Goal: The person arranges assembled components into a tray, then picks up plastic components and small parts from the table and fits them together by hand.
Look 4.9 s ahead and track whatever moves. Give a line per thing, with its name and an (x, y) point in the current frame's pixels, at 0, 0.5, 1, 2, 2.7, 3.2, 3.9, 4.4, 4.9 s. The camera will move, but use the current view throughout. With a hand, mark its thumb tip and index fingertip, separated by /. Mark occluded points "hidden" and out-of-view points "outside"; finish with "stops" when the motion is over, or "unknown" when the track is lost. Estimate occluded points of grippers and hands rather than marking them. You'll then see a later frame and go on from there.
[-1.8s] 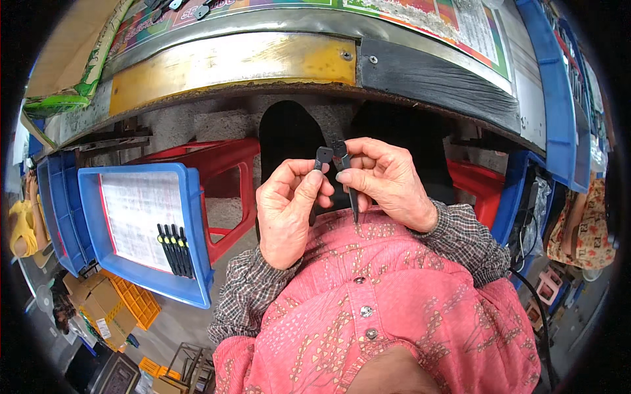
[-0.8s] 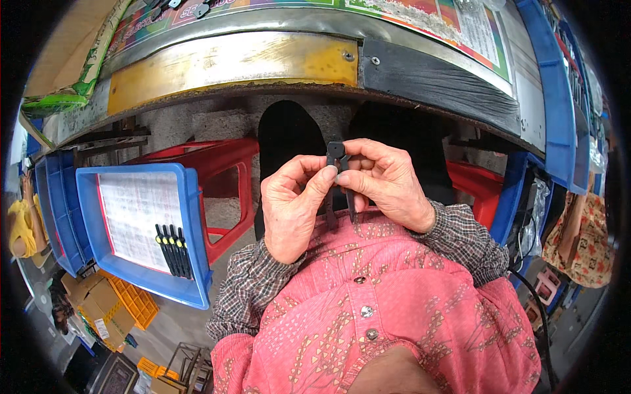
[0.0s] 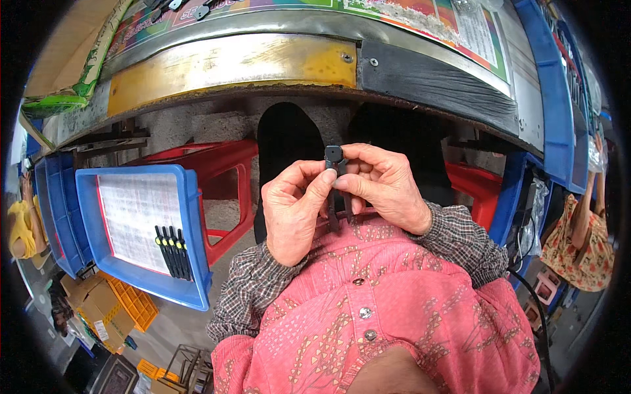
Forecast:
black plastic compass leg with flat head: (332, 184) (334, 186) (336, 186) (340, 179) (338, 180) (365, 178) (375, 185) (378, 186) (383, 193)
black plastic compass leg with pointed tip: (343, 182) (343, 184) (340, 185) (343, 172) (341, 176) (367, 172) (377, 182) (379, 183) (385, 189)
right hand: (340, 179)/(331, 157) (340, 181)/(330, 157) (339, 181)/(328, 156) (346, 171)/(344, 167) (353, 174)/(357, 177) (377, 165)/(379, 168) (390, 177)/(391, 177) (397, 177)/(396, 175) (401, 183)/(400, 185)

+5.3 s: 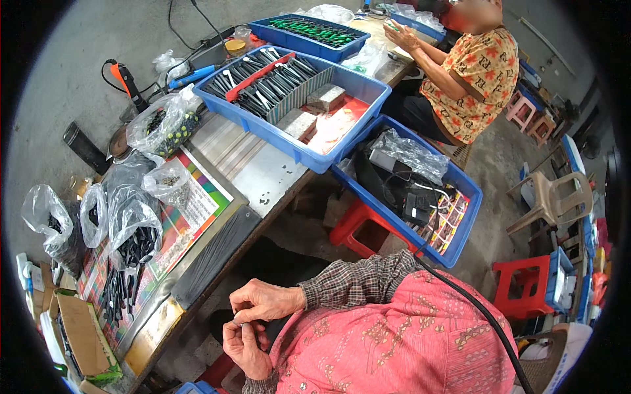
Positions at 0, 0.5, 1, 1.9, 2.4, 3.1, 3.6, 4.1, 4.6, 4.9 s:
right hand: (236, 322)/(246, 316) (237, 309)/(234, 298) unknown

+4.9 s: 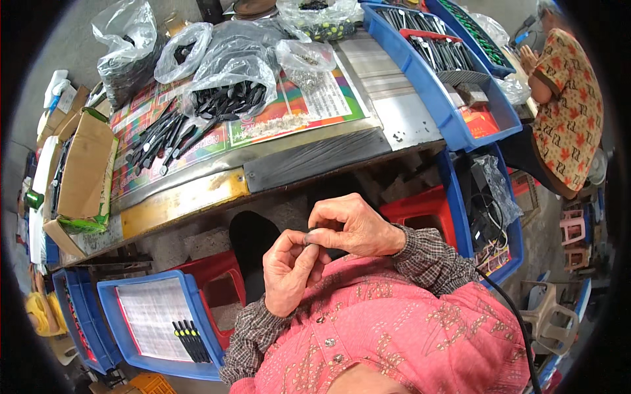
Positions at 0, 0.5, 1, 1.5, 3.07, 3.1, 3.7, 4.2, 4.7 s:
black plastic compass leg with flat head: (309, 242) (308, 238) (312, 237) (311, 232) (292, 231) (290, 230) (294, 247) (296, 257) (293, 251)
black plastic compass leg with pointed tip: (309, 239) (308, 236) (312, 235) (312, 227) (292, 225) (291, 224) (296, 247) (298, 256) (295, 251)
left hand: (313, 245)/(313, 244) (311, 243)/(311, 241) (316, 241)/(316, 239) (311, 234)/(313, 233) (291, 229)/(294, 233) (289, 228)/(293, 232) (292, 231)/(297, 237) (291, 233)/(299, 237) (290, 236)/(295, 240)
right hand: (312, 239)/(318, 233) (309, 235)/(318, 226) (313, 232)/(322, 226) (316, 211)/(316, 213) (302, 199)/(304, 194) (302, 199)/(304, 195) (293, 222)/(302, 223) (294, 225)/(301, 227) (290, 223)/(298, 226)

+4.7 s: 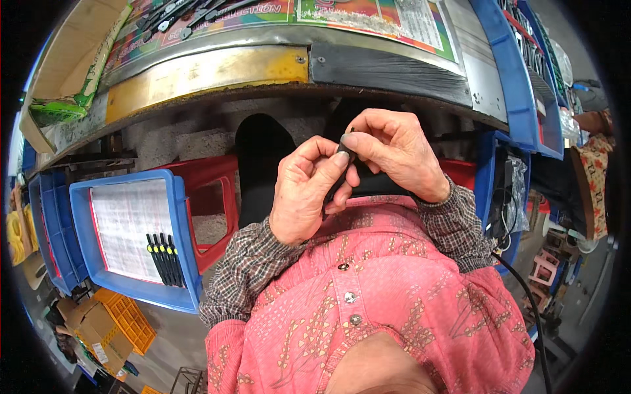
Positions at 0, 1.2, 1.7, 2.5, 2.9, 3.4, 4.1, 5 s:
black plastic compass leg with flat head: (338, 175) (337, 165) (331, 162) (337, 156) (325, 159) (314, 183) (336, 172) (322, 175)
black plastic compass leg with pointed tip: (340, 175) (340, 158) (338, 159) (339, 154) (326, 157) (317, 186) (338, 173) (325, 174)
left hand: (341, 154)/(344, 161) (343, 162)/(344, 162) (324, 168)/(327, 152) (333, 175)/(334, 156) (325, 180)/(322, 161) (282, 168)/(300, 167) (337, 187)/(328, 165) (327, 179)/(313, 170)
right hand: (348, 138)/(351, 145) (348, 150)/(346, 147) (353, 164)/(346, 147) (346, 149)/(351, 167) (333, 155)/(341, 169) (343, 163)/(348, 171) (344, 162)/(348, 168) (334, 153)/(329, 147)

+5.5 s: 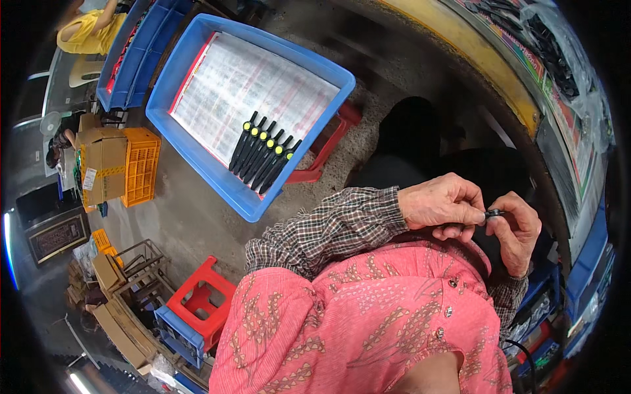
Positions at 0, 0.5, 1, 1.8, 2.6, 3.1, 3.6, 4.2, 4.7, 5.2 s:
black plastic compass leg with flat head: (478, 216) (468, 207) (465, 200) (460, 197) (456, 193) (454, 188) (446, 182) (445, 186) stops
black plastic compass leg with pointed tip: (483, 215) (470, 209) (467, 202) (462, 199) (458, 195) (454, 192) (447, 185) (447, 188) stops
assembled black compass with yellow-green dot: (243, 141) (243, 141) (244, 145) (251, 121) (287, 113) (265, 110) (227, 124) (236, 137) (231, 142) (237, 145)
left hand: (484, 218)/(478, 223) (283, 123)/(283, 118) (255, 115)/(246, 117) (232, 84)/(236, 89) (264, 79)/(269, 81) (244, 77)/(251, 80) (213, 89)/(216, 93) (225, 97)/(230, 104) (237, 107)/(235, 108) (253, 114)/(243, 113)
right hand: (490, 217)/(493, 209) (495, 207)/(496, 203) (491, 200)/(491, 197) (485, 196)/(487, 192) (483, 190)/(483, 189) (485, 182)/(481, 188) (477, 176)/(476, 181) (475, 178)/(476, 184) stops

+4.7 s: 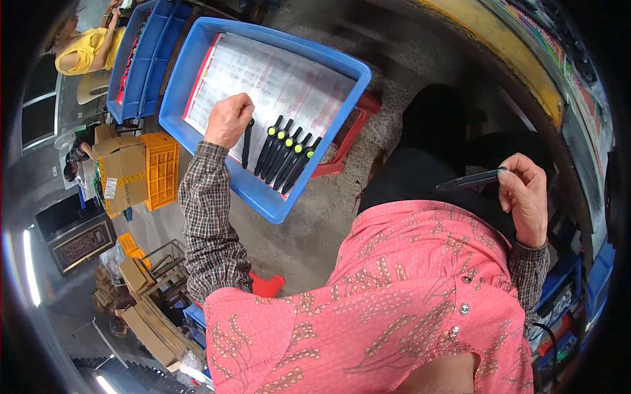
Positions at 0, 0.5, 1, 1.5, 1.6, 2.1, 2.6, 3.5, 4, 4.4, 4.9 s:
black plastic compass leg with flat head: (471, 179) (472, 179) (469, 182) (501, 192) (507, 191) (510, 191) (519, 180) (480, 122) (470, 122) (464, 118) (459, 118)
black plastic compass leg with pointed tip: (473, 181) (474, 181) (470, 185) (504, 191) (510, 190) (513, 189) (521, 178) (483, 120) (473, 120) (468, 116) (462, 116)
left hand: (250, 106)/(249, 107) (268, 111)/(258, 112) (377, 128)/(378, 123) (502, 196)/(498, 192) (507, 195)/(502, 192) (510, 195)/(508, 193) (518, 182)/(516, 179) (477, 125)/(478, 123) (466, 126)/(468, 123) (461, 121)/(462, 120) (456, 120)/(456, 117)
right hand: (502, 170)/(502, 175) (501, 171)/(503, 175) (497, 175)/(497, 178) (511, 194)/(510, 196) (519, 191)/(514, 193) (521, 189)/(517, 192) (534, 176)/(532, 177) unknown

